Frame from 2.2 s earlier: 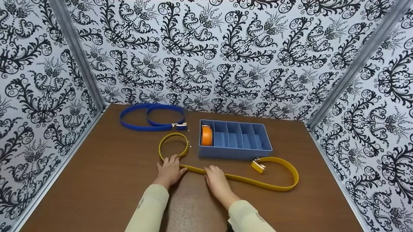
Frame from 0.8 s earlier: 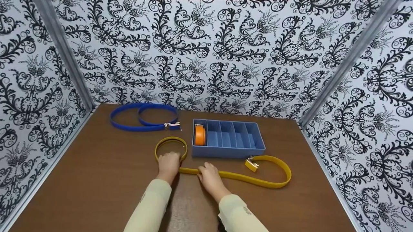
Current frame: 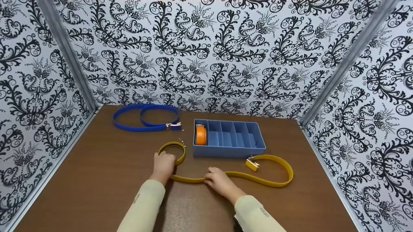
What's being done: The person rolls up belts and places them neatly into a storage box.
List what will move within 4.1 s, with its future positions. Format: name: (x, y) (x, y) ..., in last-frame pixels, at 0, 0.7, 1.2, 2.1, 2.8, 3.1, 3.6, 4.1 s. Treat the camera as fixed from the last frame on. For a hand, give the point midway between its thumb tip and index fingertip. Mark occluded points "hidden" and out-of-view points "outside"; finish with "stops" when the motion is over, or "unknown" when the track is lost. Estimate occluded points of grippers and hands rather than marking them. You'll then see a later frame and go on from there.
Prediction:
yellow belt: (230, 174) (221, 184) (225, 186) (225, 179) (225, 180) (225, 180) (226, 180) (228, 178)
left hand: (173, 164) (166, 166) (158, 166) (149, 165) (156, 163) (159, 164) (160, 169) (161, 173)
right hand: (205, 183) (228, 188) (243, 191) (249, 187) (249, 187) (249, 187) (249, 186) (248, 183)

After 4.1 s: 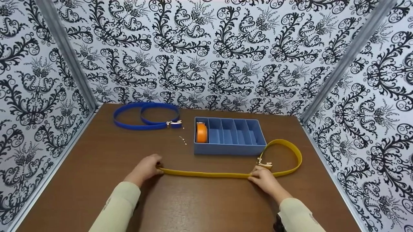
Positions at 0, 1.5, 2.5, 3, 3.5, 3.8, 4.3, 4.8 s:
yellow belt: (229, 175) (247, 176) (251, 164) (250, 163) (249, 163) (250, 164) (253, 168) (252, 167)
left hand: (163, 171) (184, 174) (210, 175) (211, 175) (206, 173) (202, 176) (207, 176) (208, 173)
right hand: (249, 180) (210, 185) (210, 178) (210, 178) (207, 180) stops

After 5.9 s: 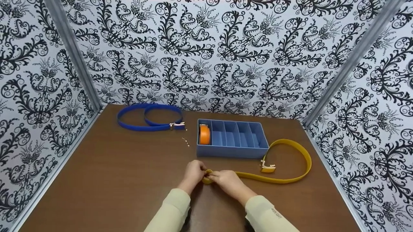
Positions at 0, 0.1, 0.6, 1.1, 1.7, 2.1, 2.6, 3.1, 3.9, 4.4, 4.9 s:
yellow belt: (252, 177) (252, 175) (251, 183) (249, 186) (251, 181) (250, 182) (249, 184) (251, 184) (251, 174) stops
right hand: (211, 180) (211, 179) (205, 180) (202, 179) (209, 182) (206, 183) (205, 182) (205, 185) (211, 184) stops

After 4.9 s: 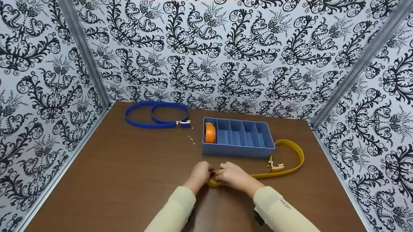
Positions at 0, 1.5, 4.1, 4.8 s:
yellow belt: (257, 176) (257, 178) (255, 176) (255, 187)
right hand: (218, 184) (216, 186) (212, 184) (208, 186)

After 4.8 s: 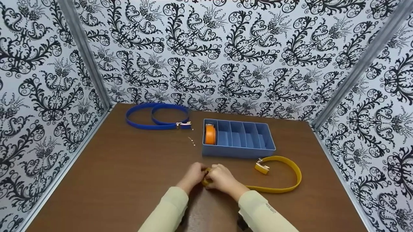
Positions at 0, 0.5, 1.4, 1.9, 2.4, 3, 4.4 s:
yellow belt: (256, 189) (257, 183) (261, 190) (273, 191) (254, 184) (272, 199) (269, 194)

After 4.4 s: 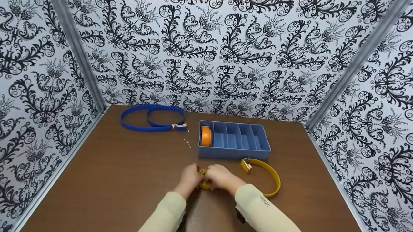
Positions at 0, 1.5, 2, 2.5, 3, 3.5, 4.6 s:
yellow belt: (265, 195) (203, 187) (202, 182) (214, 190) (205, 186) (203, 185) (208, 185)

